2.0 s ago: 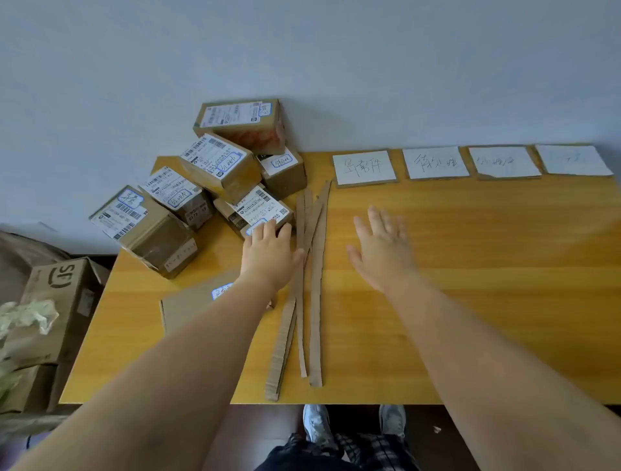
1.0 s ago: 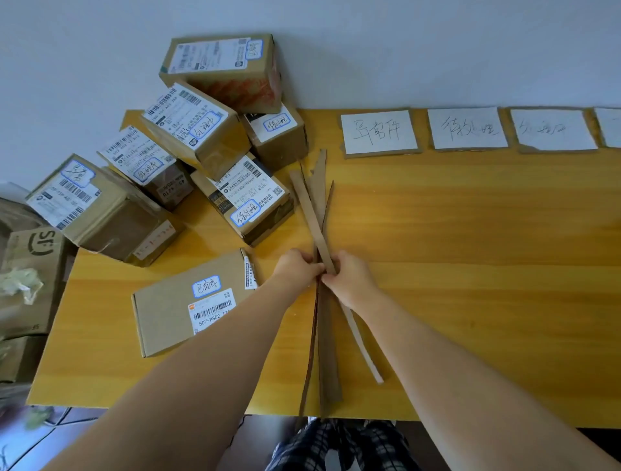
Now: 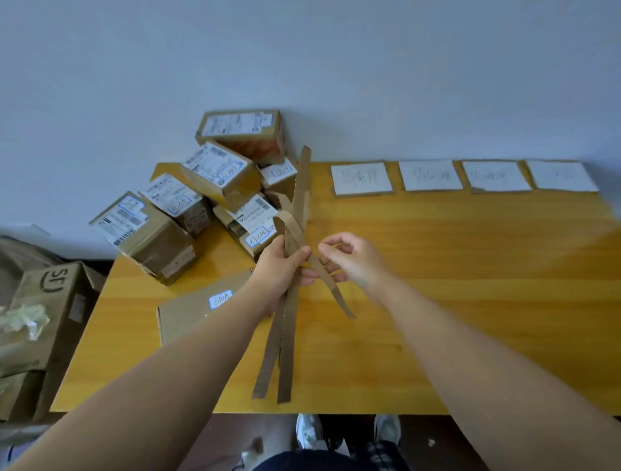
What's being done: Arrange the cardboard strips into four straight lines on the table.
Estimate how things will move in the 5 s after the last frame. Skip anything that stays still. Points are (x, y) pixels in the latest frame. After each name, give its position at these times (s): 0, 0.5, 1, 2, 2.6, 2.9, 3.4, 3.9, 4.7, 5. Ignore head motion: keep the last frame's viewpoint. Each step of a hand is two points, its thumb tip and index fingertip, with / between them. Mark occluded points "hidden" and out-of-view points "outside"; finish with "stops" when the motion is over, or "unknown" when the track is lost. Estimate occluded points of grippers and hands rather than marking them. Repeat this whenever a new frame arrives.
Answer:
thin cardboard strip: (316, 263) (303, 221) (335, 227) (336, 276) (329, 279) (327, 287) stops
straight cardboard strip: (287, 282) (283, 235) (267, 252) (273, 252) (276, 251) (274, 248) (288, 215) (393, 200) (433, 259) (419, 271)
cardboard strip with bent tip: (290, 301) (279, 275) (269, 249) (271, 250) (274, 251) (273, 248) (285, 227) (374, 217) (377, 251) (367, 243)
wide cardboard strip with torn tip: (291, 286) (284, 238) (266, 244) (274, 245) (278, 247) (276, 245) (285, 226) (383, 216) (386, 237) (373, 230)
left hand: (309, 246)/(308, 247) (310, 240)/(307, 234) (267, 199)/(277, 204) (279, 218)/(286, 224) (281, 217)/(288, 223) (278, 212)/(289, 223) (298, 187)/(305, 197) (394, 185)/(393, 193) (375, 204)/(384, 208) (369, 211)/(374, 214)
right hand: (320, 245)/(320, 246) (299, 221)/(302, 224) (331, 220)/(332, 220) (329, 254)/(341, 258) (328, 292)/(326, 246) (320, 265)/(320, 233) (341, 202)/(343, 199) (396, 189)/(392, 195) (430, 225)/(429, 232) (417, 235)/(413, 241)

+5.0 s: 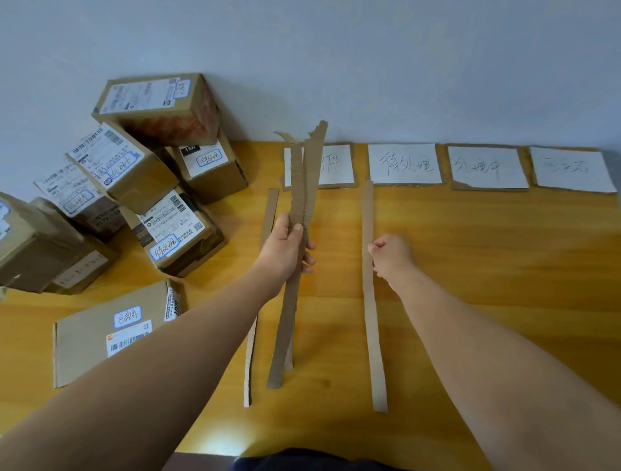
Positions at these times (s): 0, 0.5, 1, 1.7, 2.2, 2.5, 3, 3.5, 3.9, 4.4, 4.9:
cardboard strip with bent tip: (294, 262) (297, 263) (299, 269) (318, 256) (465, 291) (501, 293) (495, 269) (481, 307) (463, 300) (471, 303) (474, 306)
wide cardboard strip with torn tip: (301, 248) (304, 249) (305, 256) (322, 259) (453, 285) (476, 292) (414, 248) (411, 259) (410, 262) (417, 278) (418, 280)
left hand: (299, 222)/(306, 225) (302, 223)/(309, 224) (304, 225)/(311, 226) (325, 191)/(324, 188) (488, 223)/(469, 232) (533, 246)/(496, 249) (423, 210)/(421, 205) (417, 241)/(408, 229) (415, 242)/(408, 232) (423, 251)/(418, 242) (422, 255)/(416, 249)
right hand: (373, 244)/(368, 249) (369, 245)/(369, 248) (372, 248)/(377, 252) (407, 217)/(407, 221) (513, 217)/(495, 223) (519, 224)/(508, 227) (501, 218)/(499, 219) (484, 258)/(478, 254) (474, 259)/(466, 250) (463, 301)/(460, 245) (466, 287)/(468, 237)

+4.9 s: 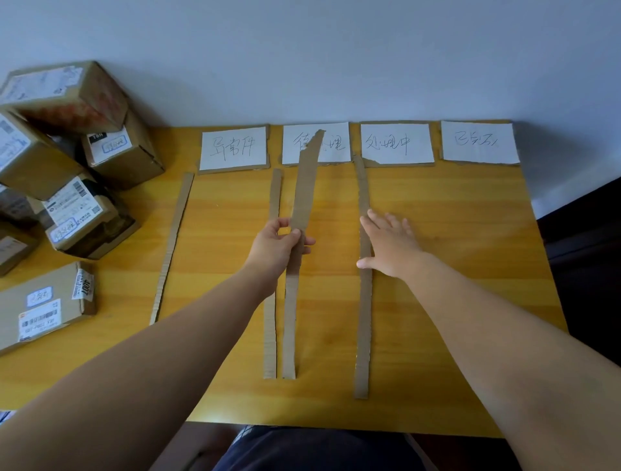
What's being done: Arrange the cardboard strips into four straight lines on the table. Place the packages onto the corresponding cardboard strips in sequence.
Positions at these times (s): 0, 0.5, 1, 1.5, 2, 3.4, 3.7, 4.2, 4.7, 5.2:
cardboard strip with bent tip: (366, 275) (366, 275) (366, 275) (416, 271) (363, 275) (360, 275) (363, 276) (363, 259) stops
wide cardboard strip with torn tip: (295, 253) (342, 193) (482, 215) (482, 260) (447, 277) (455, 282) (455, 283) (454, 271) stops
left hand: (296, 228)/(296, 223) (344, 181)/(339, 181) (429, 205)/(428, 205) (430, 267)/(422, 239) (371, 288)/(375, 251) (373, 290)/(367, 227) (380, 287)/(371, 227) (378, 272)/(366, 227) (264, 262)/(254, 226) (88, 248)/(97, 217)
right hand: (356, 259)/(363, 212) (370, 173)/(367, 179) (490, 185)/(477, 193) (485, 221)/(478, 217) (454, 244)/(449, 240) (445, 264)/(446, 233) (446, 268)/(450, 235) (439, 263)/(442, 234) (362, 244)/(358, 219) (180, 252)/(190, 233)

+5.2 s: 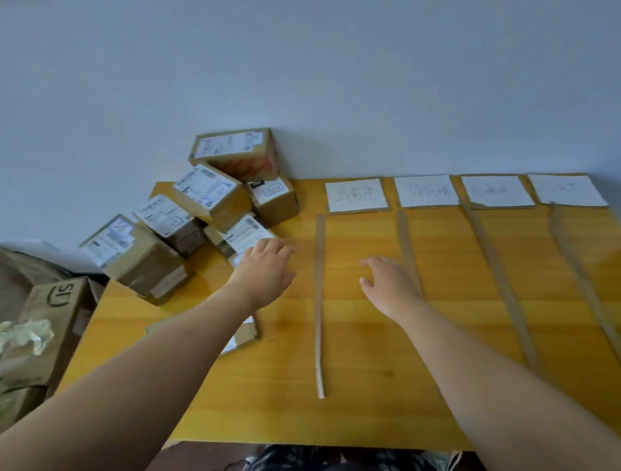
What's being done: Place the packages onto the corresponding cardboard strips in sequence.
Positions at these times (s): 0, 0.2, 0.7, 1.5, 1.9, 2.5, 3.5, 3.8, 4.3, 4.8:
tan taped box with white label: (213, 196) (213, 196) (213, 196) (212, 187) (222, 160) (239, 175) (446, 212) (537, 227) (549, 233) (529, 236)
left hand: (296, 268)/(294, 243) (249, 263)/(248, 240) (196, 216)/(196, 201) (192, 187)/(173, 171) (179, 160)/(178, 163) (197, 174)/(195, 174) (429, 205)/(414, 206) (489, 232)/(473, 228) (495, 224)/(487, 221) (498, 224)/(488, 221)
right hand: (362, 274)/(361, 259) (317, 265)/(318, 250) (229, 188)/(249, 184) (217, 174)/(230, 183) (225, 190)/(226, 188) (243, 208)/(245, 207) (490, 212)/(477, 215) (593, 232)/(571, 238) (593, 231)/(582, 238) (563, 224)/(558, 230)

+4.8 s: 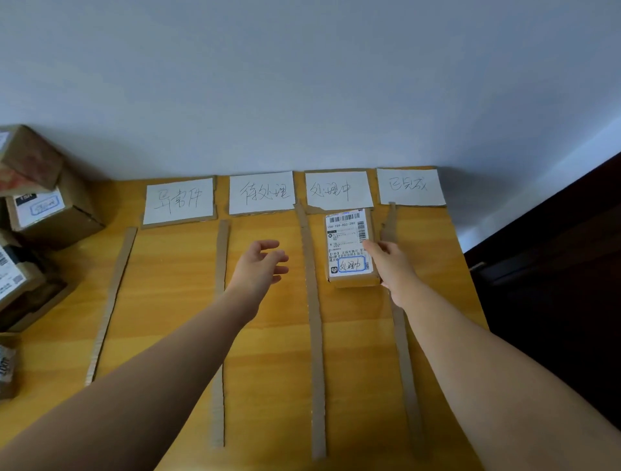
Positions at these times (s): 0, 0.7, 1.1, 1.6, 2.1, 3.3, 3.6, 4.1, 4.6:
box with black tape: (21, 284) (21, 284) (21, 284) (21, 284) (21, 284) (7, 282) (4, 292) outside outside
left hand: (279, 249)/(279, 243) (284, 238)/(282, 231) (259, 245)/(258, 236) (133, 270)/(133, 259) outside outside outside outside outside
right hand: (365, 241)/(368, 244) (370, 238)/(376, 235) (352, 227)/(352, 215) (235, 249)/(237, 237) (66, 307)/(78, 295) outside/(12, 288) outside/(2, 283) outside outside

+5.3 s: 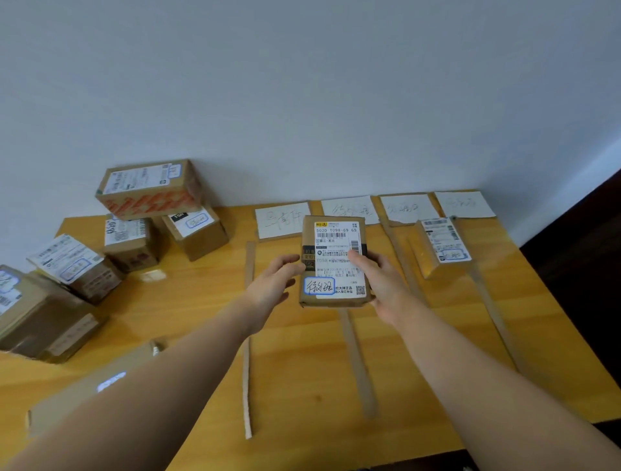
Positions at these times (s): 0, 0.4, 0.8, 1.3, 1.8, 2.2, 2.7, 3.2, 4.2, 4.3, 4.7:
box with black tape: (335, 261) (384, 268) (380, 261) (373, 252) stops
flat cardboard box: (95, 388) (95, 388) (95, 388) (95, 388) (95, 388) (95, 388) (95, 388) (98, 407) (128, 297) (126, 282) (131, 244)
left hand: (304, 264)/(303, 256) (342, 268)/(333, 267) (345, 259)/(334, 259) (337, 249)/(330, 249) (337, 246)/(329, 245) (302, 257)/(297, 252) (179, 283)/(183, 275) (101, 381)/(98, 361) (84, 276)/(76, 253) (75, 257)/(69, 236) (53, 206)/(71, 199)
right hand: (346, 255)/(354, 252) (394, 256)/(404, 255) (391, 250)/(396, 248) (384, 241)/(389, 237) (391, 234)/(399, 228) (384, 237)/(385, 227) (258, 287)/(260, 273) (186, 354)/(188, 342) (206, 270)/(219, 272) (210, 257)/(222, 258) (229, 228)/(238, 231)

